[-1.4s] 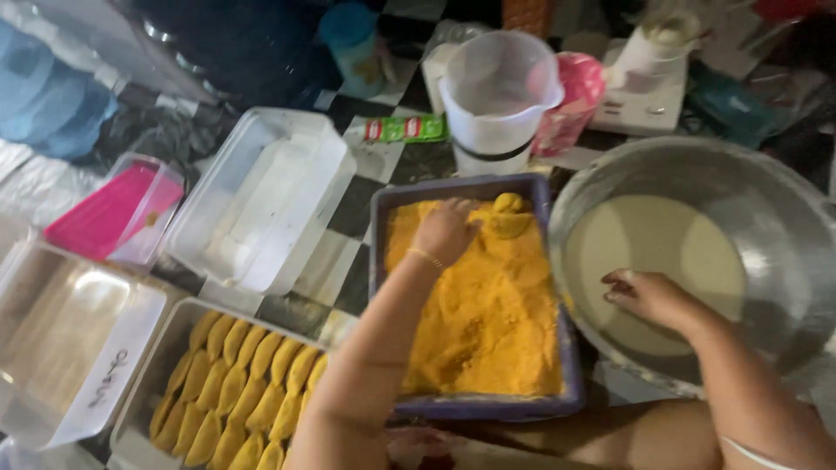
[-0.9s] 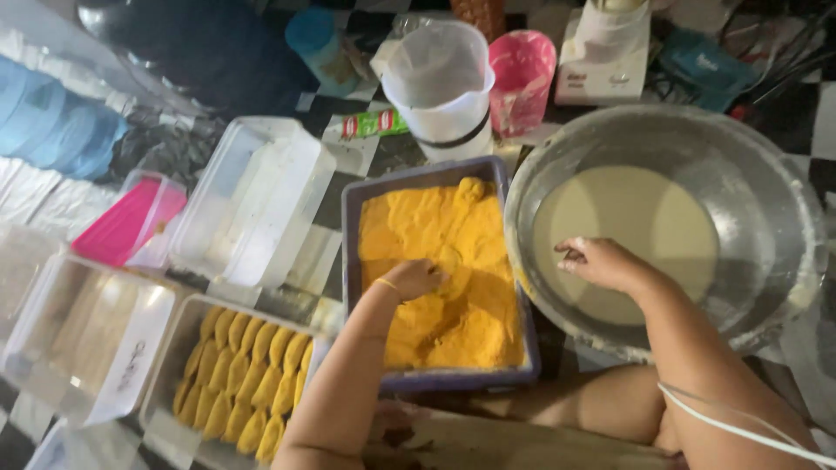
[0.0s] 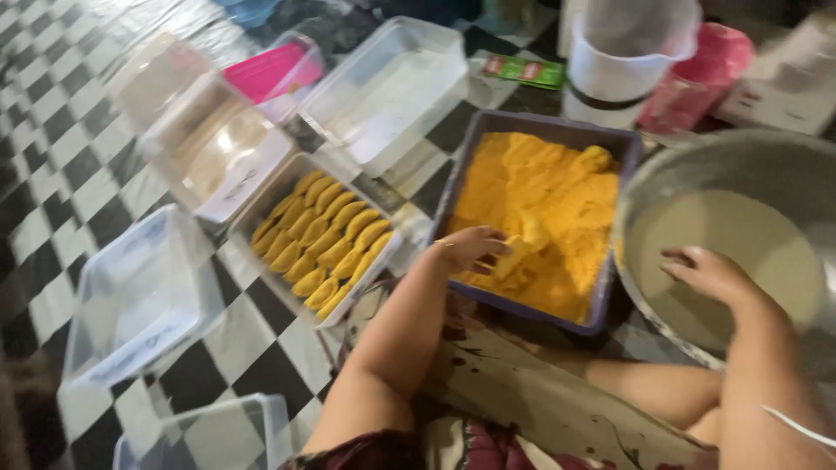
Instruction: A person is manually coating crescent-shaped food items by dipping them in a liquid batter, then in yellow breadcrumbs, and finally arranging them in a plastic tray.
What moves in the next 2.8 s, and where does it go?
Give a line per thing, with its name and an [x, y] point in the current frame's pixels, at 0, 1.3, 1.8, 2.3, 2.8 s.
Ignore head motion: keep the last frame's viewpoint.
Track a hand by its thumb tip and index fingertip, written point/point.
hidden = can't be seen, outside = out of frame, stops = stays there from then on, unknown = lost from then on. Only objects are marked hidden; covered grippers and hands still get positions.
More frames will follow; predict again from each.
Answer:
breaded crescent pastry: [511, 258] [338, 283] [339, 287] [329, 289] [322, 296]
left hand: [506, 248]/[509, 245] [343, 296]/[335, 276] [338, 301]/[329, 288] [320, 261]/[316, 257] [524, 234]/[542, 219]

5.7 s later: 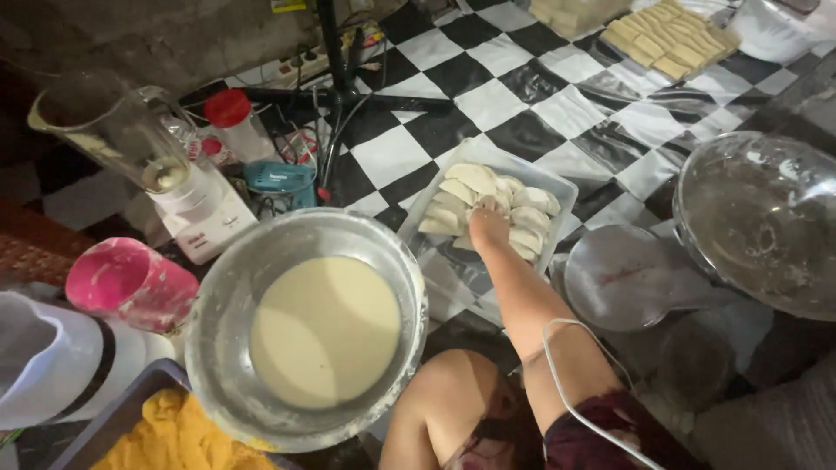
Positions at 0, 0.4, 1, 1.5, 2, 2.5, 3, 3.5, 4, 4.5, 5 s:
crescent pastry: [489, 206] [467, 198] [339, 285] [310, 310] [308, 315] [310, 293] [264, 460] outside outside outside outside
right hand: [475, 215]/[481, 211] [460, 202]/[466, 194] [348, 295]/[346, 286] [296, 309]/[296, 305] [295, 337]/[296, 320] [325, 309]/[330, 302] [267, 463]/[247, 454] [350, 236]/[344, 228] [466, 211]/[485, 206] [463, 214]/[480, 199] [429, 177]/[429, 178]

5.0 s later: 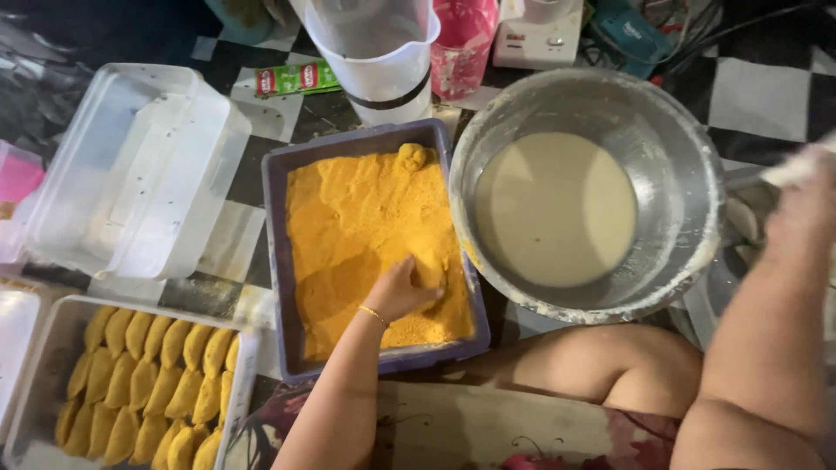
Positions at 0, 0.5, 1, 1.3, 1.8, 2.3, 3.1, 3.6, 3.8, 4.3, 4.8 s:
crescent pastry: [426, 270] [343, 197] stops
crescent pastry: [793, 168] [564, 186] [559, 185] [551, 186] [594, 197] [580, 170] [559, 138] [478, 205] [465, 223] [452, 243] [460, 248]
left hand: [437, 290]/[420, 283] [364, 218]/[345, 211] [385, 226]/[370, 215] [391, 228]/[380, 220] [405, 235]/[395, 224] [405, 239]/[400, 227] [416, 229]/[409, 244] [472, 251]/[461, 219] [461, 249]/[458, 228] [458, 254]/[447, 231] [468, 259]/[457, 228]
right hand: [815, 159]/[808, 160] [559, 192]/[565, 180] [559, 156]/[538, 160] [540, 190]/[547, 173] [576, 194]/[594, 183] [577, 152]/[573, 154] [566, 141]/[571, 137] [487, 209]/[492, 197] [472, 234]/[472, 220] [478, 254]/[480, 244] [472, 267]/[474, 246]

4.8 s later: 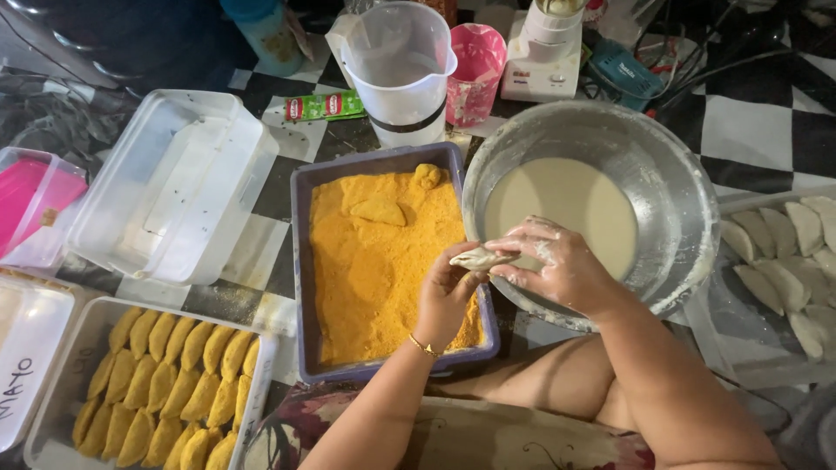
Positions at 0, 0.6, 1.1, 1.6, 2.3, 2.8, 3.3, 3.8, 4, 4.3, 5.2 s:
crescent pastry: [481, 258] [485, 263] [485, 266] [487, 268] [481, 266] [478, 247] [488, 255] [488, 254] [487, 255] [485, 252] [499, 252]
left hand: [486, 271]/[477, 243] [492, 278]/[485, 250] [492, 280]/[487, 251] [490, 281]/[484, 251] [492, 278]/[484, 254] [478, 264]/[471, 243] [474, 262]/[476, 249] [471, 259]/[476, 249] stops
right hand: [493, 272]/[495, 254] [484, 272]/[489, 260] [480, 274]/[483, 259] [478, 277]/[479, 258] [474, 274]/[477, 257] [501, 262]/[492, 239] [504, 236]/[498, 239] [510, 244]/[502, 240] [507, 251]/[503, 244] [507, 254]/[503, 244] [509, 244]/[495, 236]

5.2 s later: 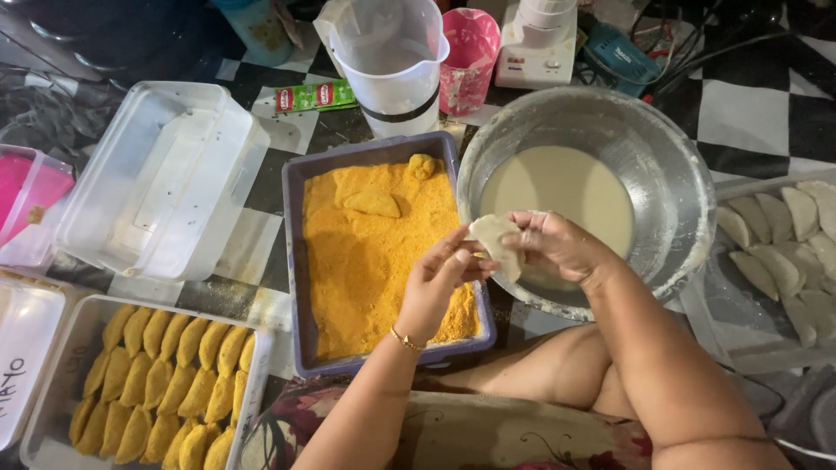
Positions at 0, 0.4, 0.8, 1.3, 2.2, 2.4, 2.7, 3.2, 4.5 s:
crescent pastry: [498, 243] [468, 250] [430, 275] [402, 276] [446, 262] [438, 269] [435, 255] [423, 238] [411, 214]
crescent pastry: hidden hidden hidden hidden hidden [783, 216] [597, 199] [561, 223] [551, 216]
left hand: [466, 251]/[473, 230] [406, 281]/[399, 262] [395, 256]/[397, 275] [408, 281]/[378, 262] [446, 283]/[428, 268] [434, 259]/[427, 263] [422, 241]/[431, 250] [399, 223]/[423, 224] [390, 226]/[384, 224]
right hand: [508, 234]/[494, 226] [475, 274]/[473, 242] [452, 250]/[448, 238] [760, 222]/[774, 215] [771, 261]/[774, 273] [816, 213]/[793, 200] [604, 200]/[612, 194] [553, 220]/[561, 204] [550, 214]/[551, 200]

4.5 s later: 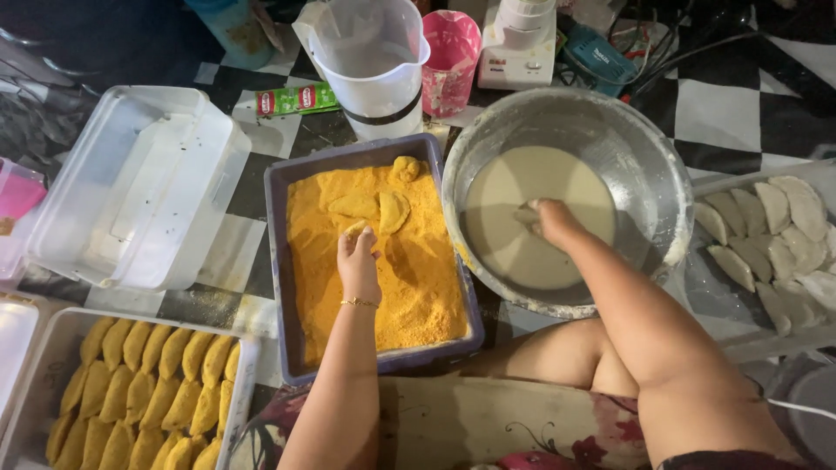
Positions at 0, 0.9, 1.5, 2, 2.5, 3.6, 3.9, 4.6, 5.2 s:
crescent pastry: [529, 215] [551, 195] [430, 306] [399, 294] [422, 296] [422, 290] [391, 282] [333, 231] [333, 231]
crescent pastry: hidden hidden hidden hidden hidden [721, 258] [716, 257] [585, 185] [547, 211]
left hand: [370, 230]/[365, 229] [448, 323]/[446, 306] [360, 291]/[368, 286] [408, 307]/[392, 292] [383, 272]/[377, 273] [438, 303]/[418, 314] [387, 280]/[381, 288] [343, 245]/[323, 243] [352, 241]/[341, 239]
right hand: [528, 214]/[529, 200] [551, 208]/[564, 191] [441, 307]/[426, 292] [690, 186]/[697, 175] [719, 267]/[745, 264] [710, 252]/[749, 279] [752, 264]/[745, 249] [593, 186]/[600, 177] [540, 223]/[545, 202]

